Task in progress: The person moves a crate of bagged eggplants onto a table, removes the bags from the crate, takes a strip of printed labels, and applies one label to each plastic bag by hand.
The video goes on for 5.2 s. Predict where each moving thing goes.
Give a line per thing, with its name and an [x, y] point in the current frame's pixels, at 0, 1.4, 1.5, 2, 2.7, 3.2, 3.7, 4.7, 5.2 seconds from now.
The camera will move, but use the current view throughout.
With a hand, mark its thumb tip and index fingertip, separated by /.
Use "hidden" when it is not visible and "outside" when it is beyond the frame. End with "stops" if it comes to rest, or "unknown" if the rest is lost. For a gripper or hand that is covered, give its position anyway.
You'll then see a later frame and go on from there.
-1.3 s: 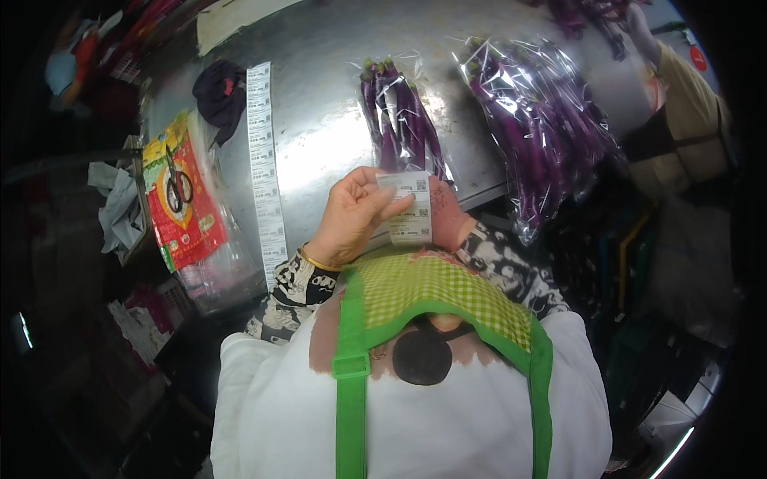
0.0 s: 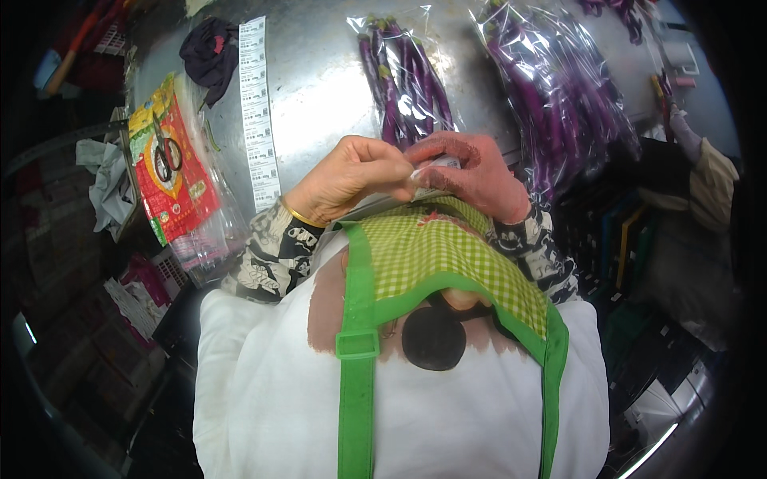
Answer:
strip of printed labels: [429, 177] [427, 169] [425, 173] [418, 166] [420, 169] [483, 216] [439, 130] [440, 126] [433, 148]
long strip of printed labels: [256, 117] [256, 117] [256, 117] [256, 117] [256, 117] [256, 117] [256, 117] [196, 186] [177, 168]
clear bag of eggplants: [405, 81] [405, 81] [405, 81] [405, 81] [409, 81] [372, 95] [317, 95] stops
white printed label: hidden hidden hidden [445, 113] [391, 82] [374, 74] [322, 83] stops
left hand: [402, 168]/[410, 170] [404, 143]/[408, 146] [406, 145]/[410, 149] [395, 149]/[399, 151] [396, 150]/[394, 150] [461, 209]/[459, 208] [387, 77]/[392, 76] [164, 136]/[142, 147] [399, 118]/[428, 97]
right hand: [423, 180]/[411, 159] [427, 155]/[418, 137] [427, 156]/[423, 142] [446, 125]/[450, 113] [395, 81]/[399, 69] [386, 87]/[399, 78] [451, 142]/[430, 134] [440, 140]/[433, 123] [444, 164]/[435, 136]

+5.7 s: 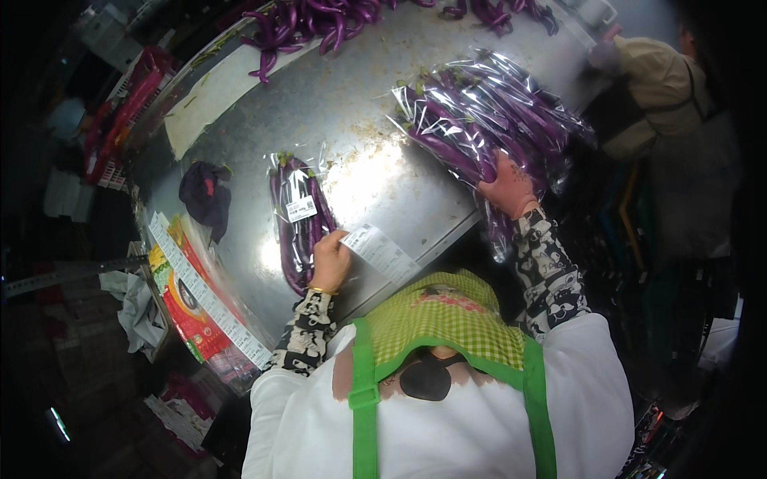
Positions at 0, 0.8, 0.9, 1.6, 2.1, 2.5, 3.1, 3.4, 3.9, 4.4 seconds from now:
strip of printed labels: [379, 253] [369, 279] [357, 286] [363, 272] [358, 281] [366, 271] [361, 307] [354, 302] [367, 305] [381, 307]
clear bag of eggplants: [467, 162] [371, 197] [370, 200] [395, 149] [352, 103] [379, 1] [348, 190] [350, 190] [345, 194] [345, 203]
left hand: [344, 243]/[349, 238] [354, 266]/[348, 258] [344, 273]/[338, 266] [335, 261]/[341, 250] [325, 265]/[338, 257] [336, 248]/[348, 236] [357, 280]/[346, 289] [351, 270]/[347, 272] [368, 280]/[363, 270] [372, 294]/[385, 284]
right hand: [478, 182]/[497, 150] [445, 221]/[454, 208] [455, 226]/[459, 215] [457, 84]/[440, 94] outside/[396, 0] unknown

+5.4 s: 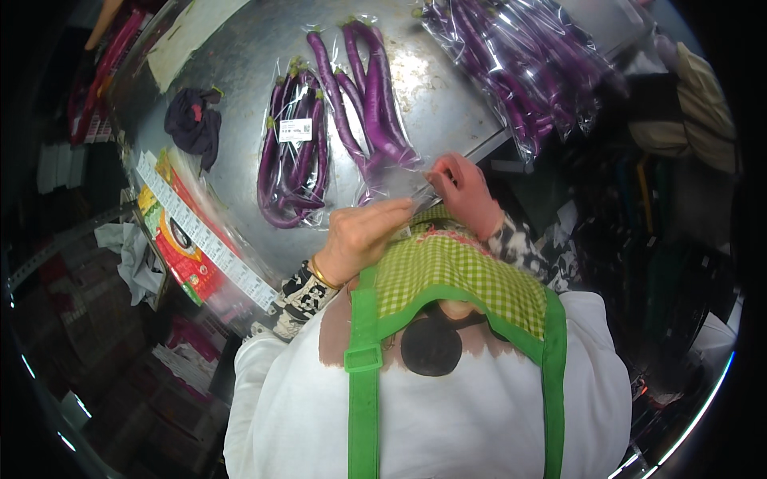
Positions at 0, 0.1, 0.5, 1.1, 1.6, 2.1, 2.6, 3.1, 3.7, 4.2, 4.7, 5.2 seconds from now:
strip of printed labels: [386, 236] [385, 236] [381, 237] [377, 242] [370, 252] [367, 89] [405, 223] [391, 196] [391, 179] [386, 185] [391, 193] [373, 206]
clear bag of eggplants: [369, 108] [371, 109] [387, 99] [396, 66] [457, 0] [454, 27] [444, 51] [400, 75] [390, 78] [393, 78] [397, 80] [438, 49]
left hand: [398, 222]/[405, 215] [392, 219]/[397, 210] [365, 211]/[376, 200] [395, 232]/[342, 159] [256, 114]/[235, 116] unknown
right hand: [429, 176]/[438, 174] [455, 191]/[466, 190] [502, 166]/[505, 160] [482, 22]/[483, 25] unknown

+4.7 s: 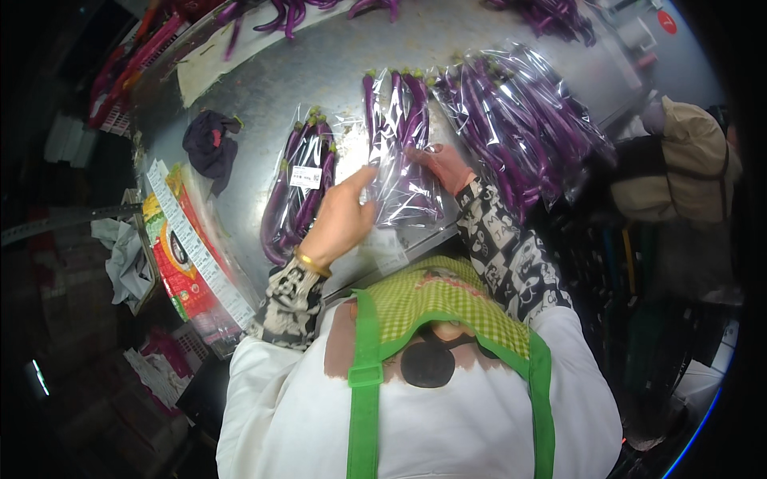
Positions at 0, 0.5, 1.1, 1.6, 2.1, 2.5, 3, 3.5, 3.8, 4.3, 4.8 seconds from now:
strip of printed labels: [383, 248] [367, 259] [362, 226] [388, 229] [401, 223] [416, 221] [425, 241] [411, 237] [403, 241] [399, 240] [397, 236]
clear bag of eggplants: [401, 144] [441, 119] [405, 137] [405, 137] [405, 137] [405, 137] [405, 137] [389, 144] [364, 130] [355, 124] [359, 135]
white printed label: hidden hidden hidden hidden hidden [409, 200] [403, 124] [400, 130] [398, 148] [404, 160] [403, 165]
left hand: [371, 200]/[374, 164] [377, 218]/[387, 186] [338, 152]/[338, 135] [357, 221]/[364, 164] [394, 206]/[397, 199] [416, 199]/[405, 198] [421, 239]/[414, 243] [414, 237]/[399, 238] [400, 231]/[371, 235] [375, 226]/[365, 230] [383, 213]/[372, 216]
right hand: [412, 148]/[416, 158] [437, 115]/[452, 108] [391, 214]/[373, 194] [405, 233]/[409, 225] [421, 210]/[421, 180] [426, 197]/[421, 185] [402, 117]/[402, 112] [389, 138]/[416, 129] [391, 166]/[387, 154] [402, 180]/[386, 164] [397, 181]/[391, 172]

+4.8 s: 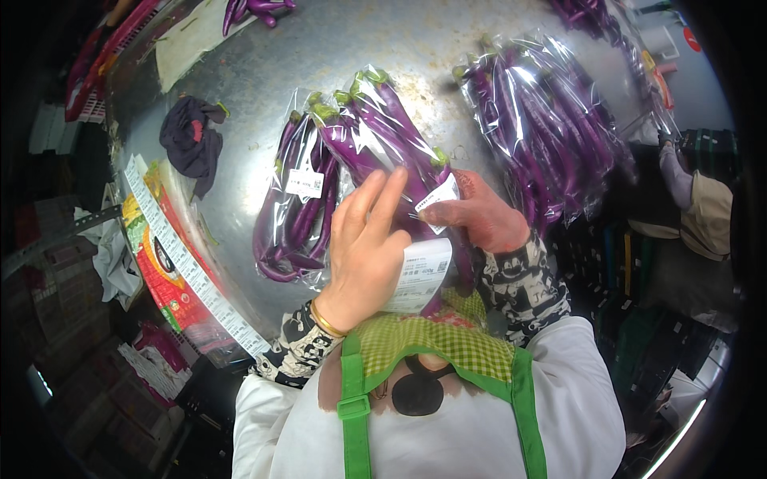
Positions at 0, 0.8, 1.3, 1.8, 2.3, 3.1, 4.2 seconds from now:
strip of printed labels: [419, 273] [423, 311] [429, 240] [406, 244] [404, 255] [436, 247] [475, 302]
clear bag of eggplants: [386, 156] [400, 177] [319, 240] stops
clear bag of eggplants: hidden hidden [517, 134] [490, 149] [448, 158] [438, 144] [373, 158]
white printed label: [439, 199] [403, 168] [289, 194] stops
white printed label: hidden hidden hidden hidden hidden [448, 245] [363, 159]
left hand: [403, 244]/[391, 247] [433, 307]/[418, 295] [428, 222]/[440, 209] [364, 219]/[370, 218] [405, 238]/[405, 230] [430, 227]/[434, 213] [477, 294]/[473, 290]
right hand: [425, 209]/[415, 191] [407, 192]/[399, 171] [510, 181]/[534, 163] [530, 169]/[502, 172] [506, 205]/[479, 186] [454, 236]/[454, 193] [355, 140]/[376, 105]

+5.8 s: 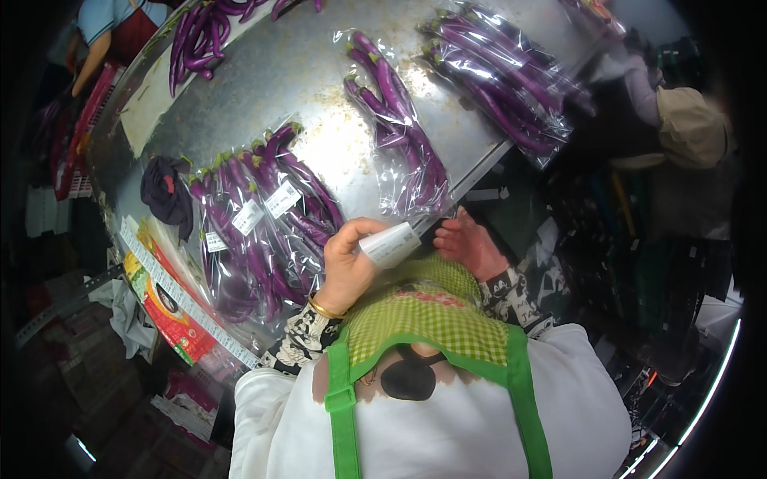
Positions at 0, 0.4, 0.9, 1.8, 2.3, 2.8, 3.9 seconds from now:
strip of printed labels: [389, 247] [388, 257] [363, 234] [318, 248] [432, 325] [530, 379] [358, 80]
clear bag of eggplants: [395, 129] [392, 82] [398, 87] [349, 34] outside outside outside
left hand: [384, 240]/[385, 233] [384, 251]/[390, 239] [318, 222]/[334, 194] outside unknown
right hand: [460, 205]/[452, 217] [501, 92]/[479, 104] outside unknown

